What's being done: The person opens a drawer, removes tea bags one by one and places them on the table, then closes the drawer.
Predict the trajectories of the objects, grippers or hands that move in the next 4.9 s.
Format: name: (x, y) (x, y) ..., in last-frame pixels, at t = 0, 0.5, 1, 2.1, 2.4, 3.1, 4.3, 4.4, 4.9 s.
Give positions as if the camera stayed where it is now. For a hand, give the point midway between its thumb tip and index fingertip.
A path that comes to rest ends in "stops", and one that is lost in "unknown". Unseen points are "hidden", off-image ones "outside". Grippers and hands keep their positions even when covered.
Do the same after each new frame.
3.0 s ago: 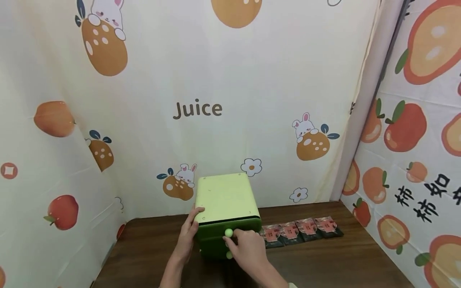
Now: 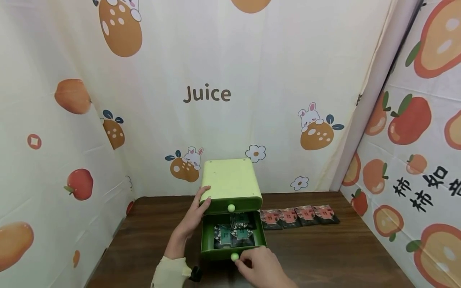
green tea bag packet: (241, 221) hidden hidden (234, 228) (235, 229) (254, 224) (276, 240) stops
right hand: (237, 270) (232, 232) (236, 231) (236, 229) (235, 230) (253, 226) (277, 248) stops

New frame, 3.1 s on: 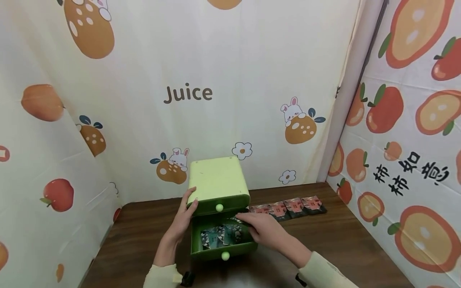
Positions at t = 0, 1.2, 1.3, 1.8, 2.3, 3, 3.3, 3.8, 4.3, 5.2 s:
green tea bag packet: (241, 221) (266, 235) stops
right hand: (241, 223) (267, 243) (268, 244) (268, 244) (267, 240) (238, 229) (219, 233) (219, 242) (225, 236) (231, 223)

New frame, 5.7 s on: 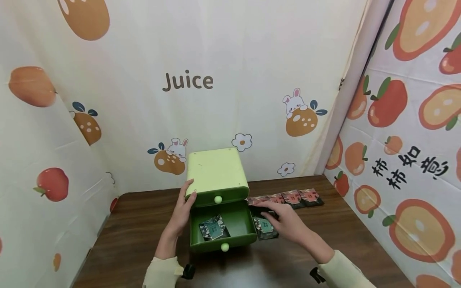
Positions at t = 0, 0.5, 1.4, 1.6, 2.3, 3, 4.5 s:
green tea bag packet: (261, 210) (277, 211) (284, 222) (284, 222) (284, 221) hidden (285, 223)
right hand: (258, 213) (280, 216) (282, 230) (282, 230) (283, 230) (268, 218) (215, 225)

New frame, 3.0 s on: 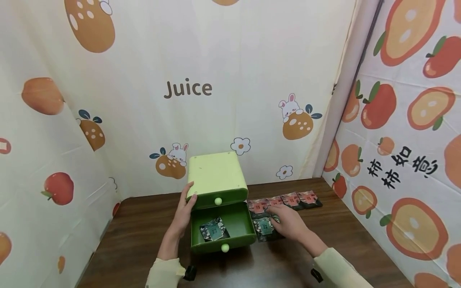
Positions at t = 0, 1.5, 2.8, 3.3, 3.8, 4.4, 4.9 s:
green tea bag packet: (213, 230) (213, 224) (291, 210) (301, 214) (300, 219) stops
right hand: (267, 218) (215, 227) (288, 215) (305, 217) (303, 220) stops

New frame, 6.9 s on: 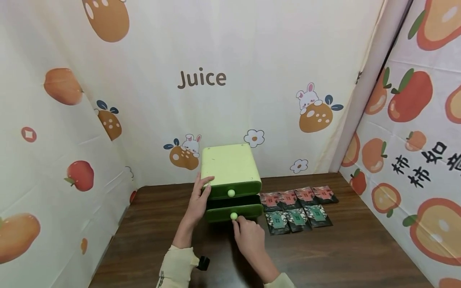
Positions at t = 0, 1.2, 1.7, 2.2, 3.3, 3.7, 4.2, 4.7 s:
green drawer with round knob: hidden (233, 214) (233, 222) (233, 231) stops
beige tea bag packet: hidden hidden (220, 224) (220, 224) (216, 230) (217, 227) (220, 222) (232, 225)
right hand: (234, 225) (233, 223) (234, 236) (235, 253) (214, 233) (215, 235) (221, 228) (231, 227)

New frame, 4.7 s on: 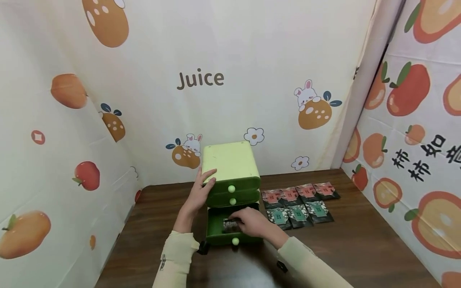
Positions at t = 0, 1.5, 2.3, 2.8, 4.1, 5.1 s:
beige tea bag packet: (231, 221) (283, 243) (283, 241) (283, 241) (290, 236) (290, 236)
right hand: (232, 224) (288, 246) (284, 252) (284, 253) (230, 230) (233, 220)

